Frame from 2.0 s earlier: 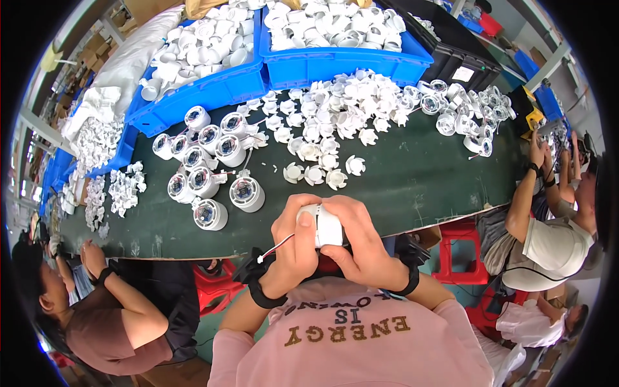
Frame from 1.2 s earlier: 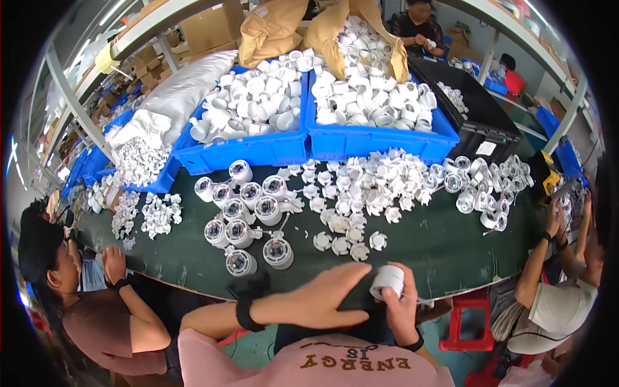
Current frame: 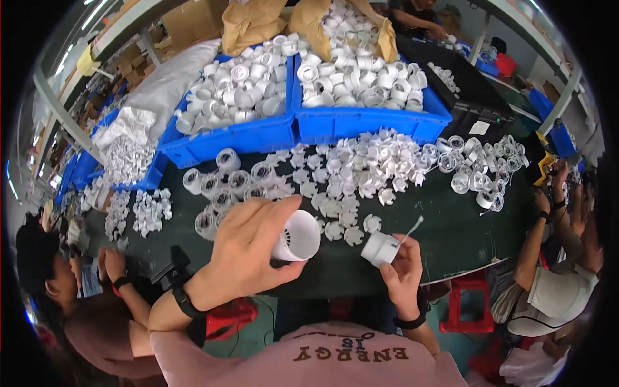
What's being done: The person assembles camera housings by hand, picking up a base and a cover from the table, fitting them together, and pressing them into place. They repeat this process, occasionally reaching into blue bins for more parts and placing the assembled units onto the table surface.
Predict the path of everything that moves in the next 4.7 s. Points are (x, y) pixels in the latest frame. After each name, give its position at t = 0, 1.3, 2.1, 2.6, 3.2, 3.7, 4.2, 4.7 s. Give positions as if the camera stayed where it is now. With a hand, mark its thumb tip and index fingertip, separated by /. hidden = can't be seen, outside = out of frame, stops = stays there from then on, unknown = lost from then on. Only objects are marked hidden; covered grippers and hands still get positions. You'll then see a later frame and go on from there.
white wired camera module with sleeve: (380, 249) (278, 308) (350, 262) (325, 302) (317, 295) (218, 260) (190, 246) (190, 246)
white camera housing with bracket: (295, 235) (271, 310) (341, 259) (322, 292) (315, 290) (218, 258) (194, 248) (194, 248)
assembled white camera unit: (267, 244) (267, 244) (267, 244) (267, 244) (267, 244) (267, 244) (258, 215) (252, 192)
left hand: (294, 248)/(292, 200) (275, 315)/(270, 292) (303, 289)/(304, 273) (321, 302)/(313, 274) (315, 299)/(307, 278) (218, 255)/(215, 253) (297, 247)/(284, 223) (276, 206)/(272, 185)
right hand: (380, 267)/(397, 235) (290, 326)/(283, 284) (359, 259)/(351, 232) (329, 300)/(322, 268) (327, 302)/(321, 277) (320, 290)/(314, 282) (316, 291)/(312, 289) (309, 296)/(303, 293)

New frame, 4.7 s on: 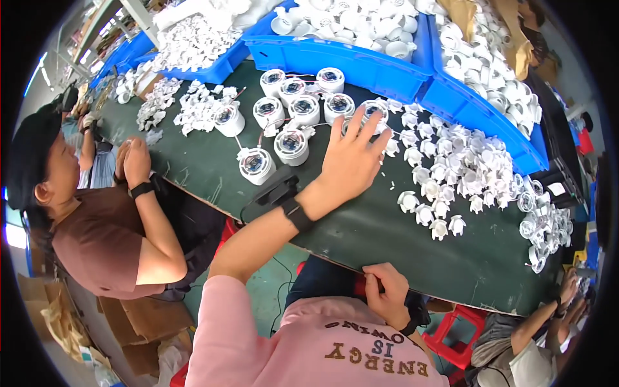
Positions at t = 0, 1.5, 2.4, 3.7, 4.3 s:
assembled white camera unit: (354, 129) (313, 122) stops
round white wired camera module: hidden (515, 214) (500, 245) (487, 220) (493, 229)
left hand: (377, 157)/(386, 133) (433, 249)/(449, 223) (447, 240)/(450, 228) (386, 259)/(394, 256) (385, 250)/(391, 241)
right hand: (371, 272)/(368, 268) (507, 208)/(519, 207) (498, 242)/(505, 229) (491, 221)/(493, 205) (496, 235)/(501, 214)

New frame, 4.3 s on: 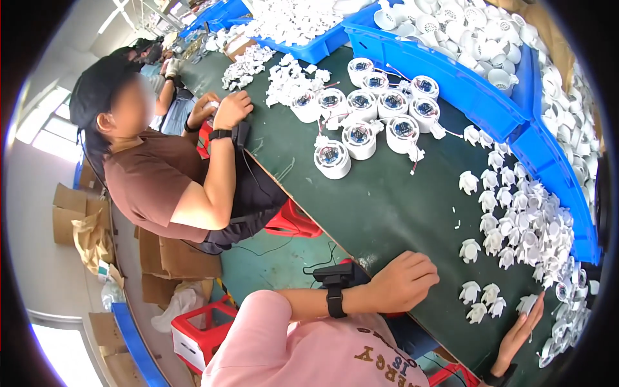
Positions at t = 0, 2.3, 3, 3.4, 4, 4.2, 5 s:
round white wired camera module: (528, 307) (452, 308) (446, 341) (430, 362) (449, 319) (466, 313) (468, 332)
white cylindrical sleeve cover: hidden (467, 325) (455, 354) (436, 374) (455, 326) (477, 304) (478, 325)
left hand: (426, 285)/(435, 279) (472, 294)/(474, 297) (464, 335)/(469, 326) (449, 353)/(458, 342) (466, 305)/(471, 298) (456, 327)/(483, 284) (472, 65)/(460, 40)
right hand: (528, 314)/(542, 295) (440, 335)/(486, 305) (428, 361)/(467, 343) (415, 378)/(454, 359) (433, 335)/(488, 313) (445, 318)/(489, 303) (463, 322)/(491, 327)

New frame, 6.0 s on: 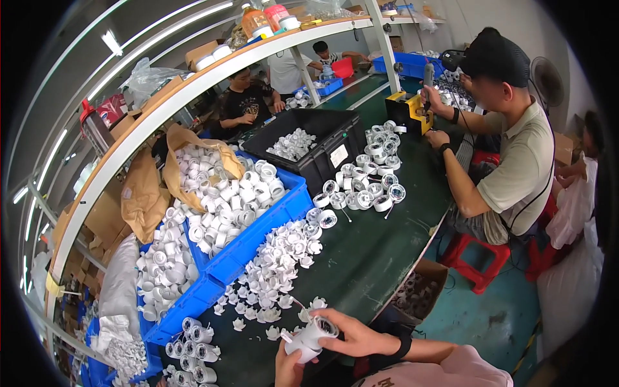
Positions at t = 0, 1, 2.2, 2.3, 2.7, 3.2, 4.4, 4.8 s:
round white wired camera module: (325, 329) (310, 356) (232, 370) (231, 370) stops
white camera housing with bracket: (301, 345) (299, 359) (236, 370) (235, 370) stops
round white wired camera module: hidden hidden (372, 226) (360, 244) (360, 248) (335, 276) (310, 300) (272, 354)
white petal-shaped plastic cap: hidden (318, 305) (318, 305) (318, 305) hidden hidden hidden (280, 350)
left hand: (299, 350)/(301, 335) (284, 361)/(290, 341) (233, 364)/(222, 364) (251, 353)/(234, 351) (330, 299)/(322, 293) (316, 294)/(308, 289) (320, 325)/(307, 317) (282, 358)/(272, 345)
right hand: (322, 340)/(313, 310) (322, 374)/(305, 337) (369, 234)/(370, 215) (357, 249)/(355, 230) (357, 246)/(355, 241) (338, 278)/(331, 264) (318, 310)/(300, 286) (255, 233)/(251, 219)

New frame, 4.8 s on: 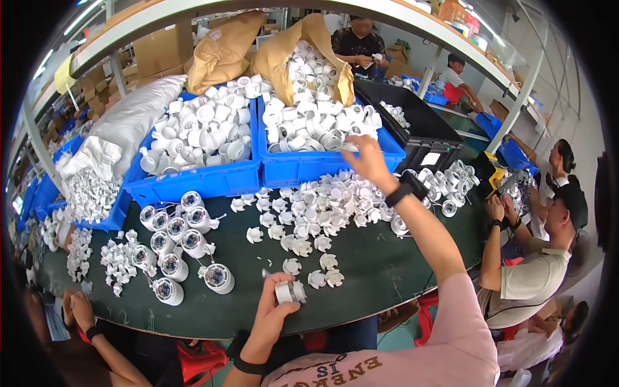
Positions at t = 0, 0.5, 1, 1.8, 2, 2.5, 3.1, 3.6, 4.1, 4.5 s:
round white wired camera module: (284, 292) (282, 314) (316, 286) (320, 294) (320, 294) (318, 305) (318, 281) (373, 291) stops
white petal-shaped plastic cap: (299, 292) (289, 310) (328, 283) hidden hidden hidden hidden hidden hidden hidden
white cylindrical sleeve cover: hidden (351, 142) (342, 280) (335, 293) (338, 292) (334, 303) (324, 278) (370, 282) stops
left hand: (294, 301)/(290, 282) (271, 292)/(293, 295) (327, 283)/(318, 272) (325, 283)/(324, 278) (313, 277)/(325, 278) (315, 295)/(321, 285) (313, 271)/(315, 263) (244, 187)/(235, 168) (206, 171)/(197, 162) (198, 164)/(193, 160)
right hand: (337, 162)/(342, 147) (353, 139)/(349, 143) (344, 264)/(334, 268) (336, 309)/(333, 271) (336, 311)/(337, 275) (331, 319)/(332, 282) (327, 305)/(339, 266) (359, 294)/(379, 269) stops

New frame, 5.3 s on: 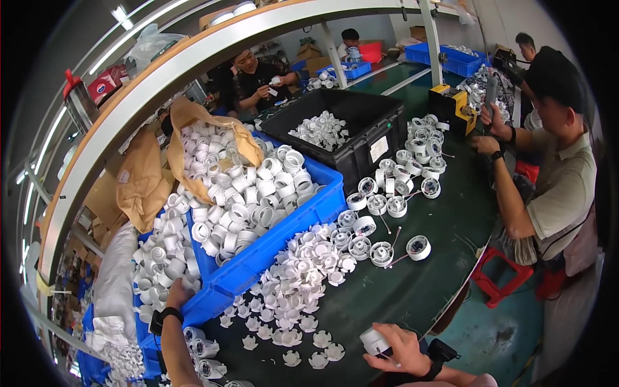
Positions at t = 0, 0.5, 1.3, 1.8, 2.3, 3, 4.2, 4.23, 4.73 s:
round white wired camera module: (380, 346) (377, 351) (379, 344) (381, 336) outside outside outside outside outside
white cylindrical sleeve cover: (373, 340) (369, 343) (372, 337) (371, 330) outside hidden hidden hidden hidden
white camera housing with bracket: hidden hidden hidden (257, 314) (305, 364) outside outside outside outside
bunch of white camera housings: hidden (154, 264) (258, 307) (254, 291) (245, 307) stops
round white wired camera module: (418, 248) (418, 248) (418, 248) (418, 248) (418, 248) (418, 248) (410, 262) (397, 272) (367, 307)
left hand: (192, 293)/(180, 278) (156, 281)/(140, 256) (260, 315)/(247, 288) (242, 311)/(237, 305) (316, 374)/(305, 342) outside outside/(271, 384) outside/(267, 385) outside/(253, 385)
right hand: (365, 357)/(376, 328) (364, 357)/(374, 327) (367, 353)/(378, 321) (372, 344)/(378, 316) outside/(339, 366) outside/(334, 386) (406, 262)/(404, 245) (399, 274)/(395, 256) (376, 302)/(365, 284)

